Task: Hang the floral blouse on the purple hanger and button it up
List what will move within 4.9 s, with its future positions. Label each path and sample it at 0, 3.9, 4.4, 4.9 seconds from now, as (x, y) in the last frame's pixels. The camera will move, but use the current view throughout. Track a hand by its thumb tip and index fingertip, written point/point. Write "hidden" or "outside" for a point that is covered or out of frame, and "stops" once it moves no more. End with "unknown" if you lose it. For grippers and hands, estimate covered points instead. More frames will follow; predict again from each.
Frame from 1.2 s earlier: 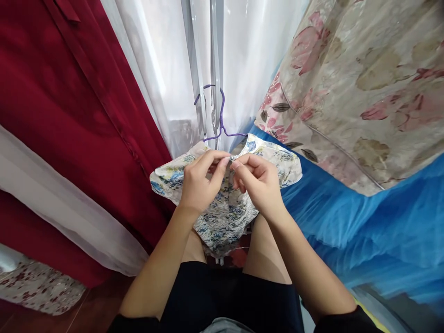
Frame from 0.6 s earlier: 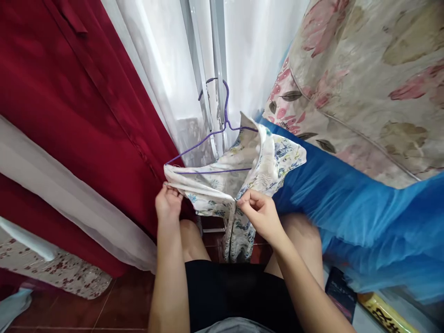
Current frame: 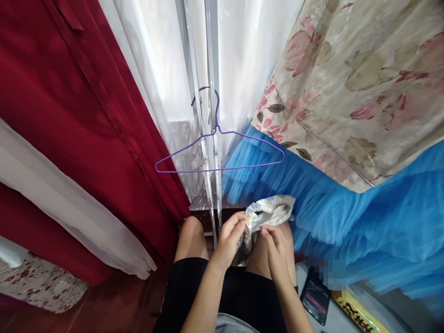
white and blue floral blouse: (262, 220) hidden hidden (194, 214)
purple wire hanger: (219, 146) hidden hidden (193, 148)
right hand: (263, 229)/(263, 228) (234, 313)/(226, 263) (257, 272)/(247, 267) (226, 246)/(224, 247)

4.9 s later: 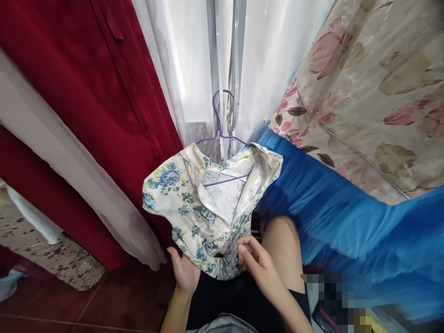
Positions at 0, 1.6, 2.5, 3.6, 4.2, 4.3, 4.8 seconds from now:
white and blue floral blouse: (208, 211) (220, 203) (238, 183) (268, 206) (240, 205) (234, 201) (229, 191)
purple wire hanger: (221, 148) (221, 148) (221, 148) (221, 148) (213, 146) (214, 146) (215, 137)
left hand: (196, 237)/(202, 226) (209, 198)/(209, 183) unknown
right hand: (239, 245)/(236, 247) (219, 169)/(223, 178) (226, 201)/(233, 210) (274, 168)/(281, 170) (250, 155)/(242, 147) (249, 156)/(241, 147) (245, 154)/(240, 149)

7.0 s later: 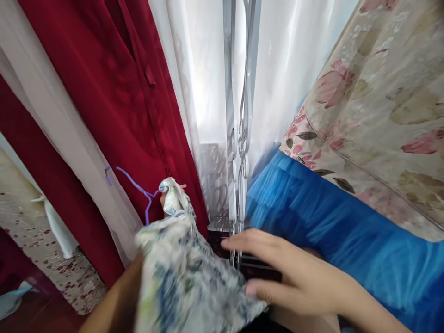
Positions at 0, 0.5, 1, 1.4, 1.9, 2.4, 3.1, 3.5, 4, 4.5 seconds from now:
white and blue floral blouse: hidden (198, 255) (234, 217) (243, 235) (238, 227) (256, 219) (250, 213) (254, 224) (258, 207) (276, 227)
purple wire hanger: hidden (235, 195) (247, 155) (249, 169) stops
right hand: (244, 296)/(220, 244) (268, 242)/(274, 196) (291, 204)/(287, 157) (313, 231)/(322, 215) (251, 244)/(253, 262) (249, 268)/(252, 278) (259, 183)/(256, 189) (258, 191)/(260, 200) (256, 227)/(260, 233) unknown

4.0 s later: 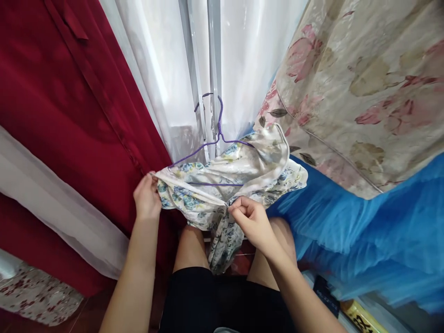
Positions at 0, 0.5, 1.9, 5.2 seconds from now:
white and blue floral blouse: (232, 190) (249, 207) (218, 206) (200, 232)
left hand: (151, 172)/(154, 173) (208, 207)/(213, 211) (157, 181)/(163, 178) unknown

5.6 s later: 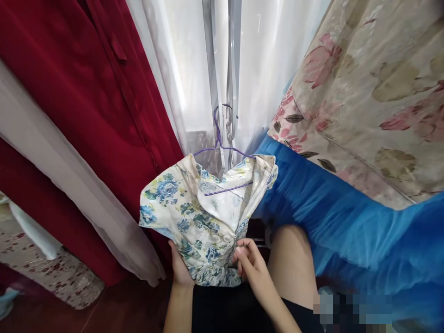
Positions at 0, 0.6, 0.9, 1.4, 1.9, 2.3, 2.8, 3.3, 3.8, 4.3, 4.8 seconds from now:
white and blue floral blouse: (205, 220) (210, 219) (212, 219) (223, 209) (218, 206) (224, 203) (226, 203) (238, 201) (241, 246) (275, 280) (253, 207)
right hand: (236, 247)/(235, 252) (231, 238)/(233, 251) (233, 241)/(238, 253) (232, 252)/(238, 263) (229, 196)/(226, 206) (218, 177)/(213, 183) (230, 183)/(233, 195) (229, 217)/(229, 226) (254, 247)/(250, 246) (285, 251)/(276, 256) unknown

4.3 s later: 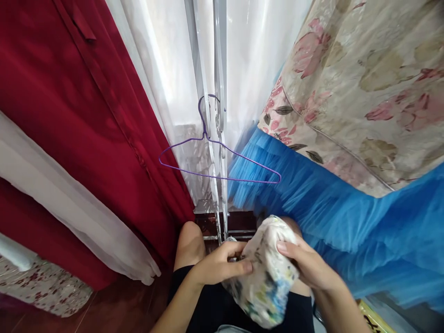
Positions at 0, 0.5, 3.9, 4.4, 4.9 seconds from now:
white and blue floral blouse: (267, 273) (244, 202) (210, 201) (234, 213) (213, 211)
purple wire hanger: (210, 154) (210, 154) (229, 139) (230, 149) (230, 149)
left hand: (251, 267)/(258, 257) (195, 210)/(198, 208) (164, 209)/(182, 200) (213, 240)/(207, 226) unknown

